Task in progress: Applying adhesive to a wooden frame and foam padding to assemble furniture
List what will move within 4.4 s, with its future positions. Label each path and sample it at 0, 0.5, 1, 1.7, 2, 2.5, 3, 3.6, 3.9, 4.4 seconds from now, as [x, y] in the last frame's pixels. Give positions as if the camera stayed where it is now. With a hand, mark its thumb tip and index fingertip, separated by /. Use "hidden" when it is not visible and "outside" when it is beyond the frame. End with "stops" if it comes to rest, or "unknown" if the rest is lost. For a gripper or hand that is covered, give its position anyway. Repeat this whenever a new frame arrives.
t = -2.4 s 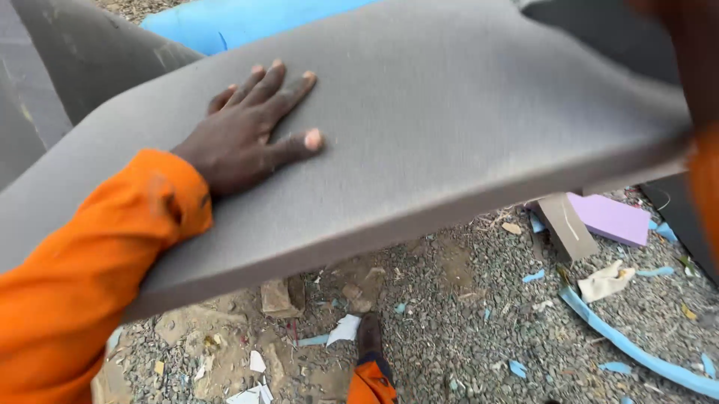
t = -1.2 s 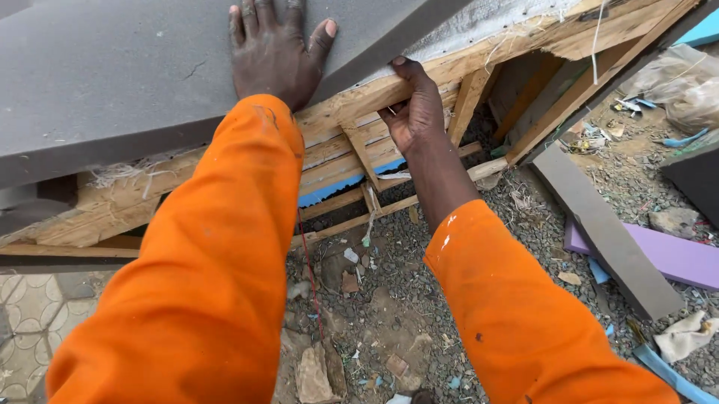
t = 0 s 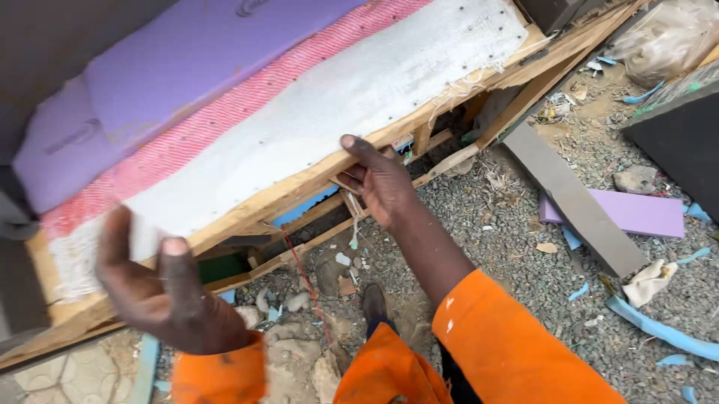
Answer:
wooden sofa frame with foam padding: [242, 112] [237, 98] [209, 167] [293, 269] [339, 319] outside outside outside outside outside
left hand: [171, 244]/[112, 220] [175, 233]/[178, 225] [193, 248]/[187, 257] [278, 390]/[270, 383] outside outside outside outside outside outside
right hand: [348, 144]/[358, 141] [356, 144]/[363, 139] [366, 166]/[368, 151] [462, 322]/[474, 317] outside/[501, 356] outside outside outside outside outside

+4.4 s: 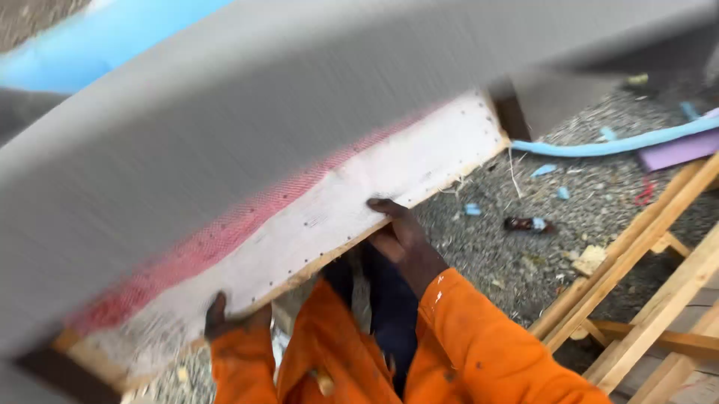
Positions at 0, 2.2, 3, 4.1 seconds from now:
wooden sofa frame with foam padding: [281, 163] outside stops
left hand: [209, 221]/[224, 220] outside outside outside
right hand: [370, 207]/[374, 201] outside outside [330, 2]/outside

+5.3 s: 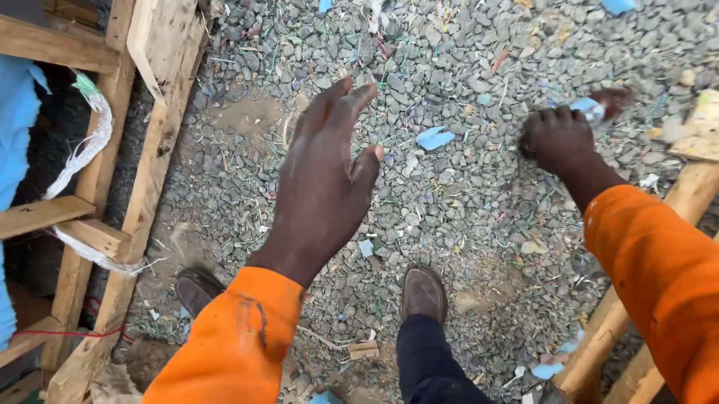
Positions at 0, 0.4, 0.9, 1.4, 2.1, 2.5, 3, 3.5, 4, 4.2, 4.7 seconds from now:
brown glue bottle with blue label: [579, 112] [509, 203] hidden hidden hidden hidden hidden hidden hidden hidden hidden
left hand: [371, 153]/[369, 86] [327, 280]/[303, 159] unknown
right hand: [535, 149]/[536, 120] [507, 231]/[503, 171] unknown

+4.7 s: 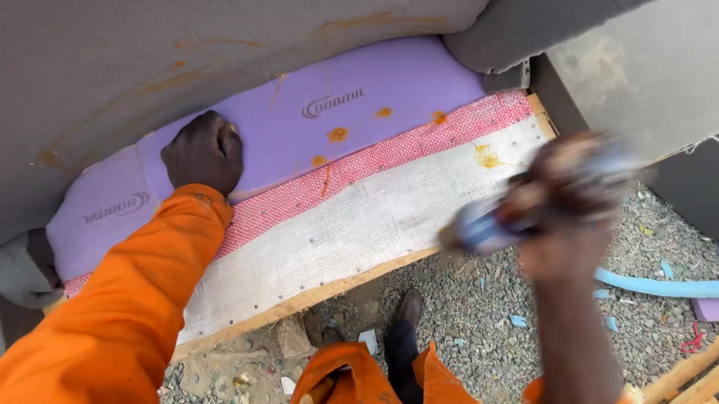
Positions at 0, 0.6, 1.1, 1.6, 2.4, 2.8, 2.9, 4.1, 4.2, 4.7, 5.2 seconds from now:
brown glue bottle with blue label: [539, 200] [456, 219] [309, 280] [294, 258] [277, 276] [60, 395] outside [21, 265] [19, 278] outside outside
left hand: [230, 130]/[222, 137] [225, 124]/[219, 126] [224, 127]/[216, 133] [223, 127]/[213, 134] [214, 212]/[229, 178] [71, 302]/[93, 269] [18, 299]/[28, 268] [19, 257]/[18, 235] [20, 256]/[15, 238] outside outside
right hand: [538, 177]/[572, 160] [438, 197]/[466, 197] [332, 262]/[341, 242] [292, 261]/[315, 249] [286, 269]/[289, 247] outside/[73, 358] outside/[36, 374] outside/[23, 228] outside/[22, 244] outside outside

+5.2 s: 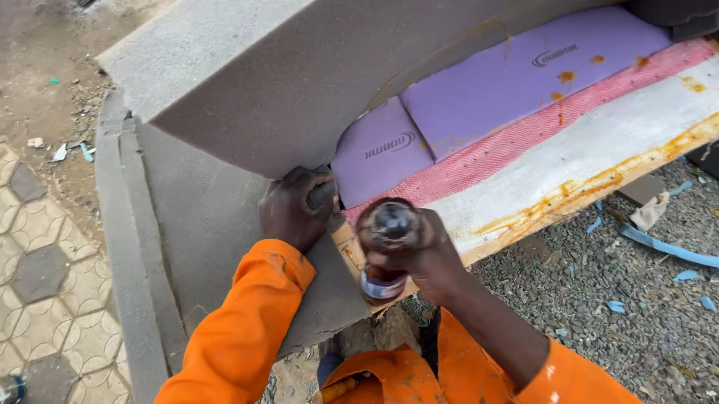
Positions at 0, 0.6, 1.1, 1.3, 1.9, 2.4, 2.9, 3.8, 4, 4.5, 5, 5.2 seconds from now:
brown glue bottle with blue label: [388, 245] [393, 183] [442, 105] [437, 99] [397, 106] [406, 124] [448, 109] [467, 225] [569, 184] [574, 187] [676, 169] [522, 157]
right hand: [360, 261]/[365, 226] [371, 191]/[387, 156] [438, 89]/[452, 86] [436, 81]/[447, 81] [391, 95]/[411, 85] [387, 112]/[402, 91] [421, 108]/[436, 92] [486, 201]/[501, 187] [528, 198]/[545, 175] [537, 217]/[558, 204] [662, 157]/[710, 146] [507, 152]/[525, 128]

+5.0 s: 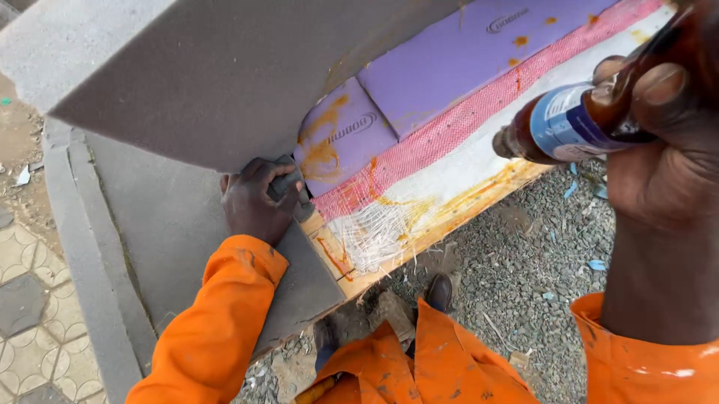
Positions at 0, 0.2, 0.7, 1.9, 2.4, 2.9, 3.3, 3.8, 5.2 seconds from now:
brown glue bottle with blue label: [618, 107] [481, 118] [616, 64] outside outside outside outside outside [495, 91]
right hand: [604, 95]/[647, 79] [466, 114]/[481, 88] [602, 56]/[649, 21] outside [533, 3]/outside outside outside outside [680, 32]/[664, 28]

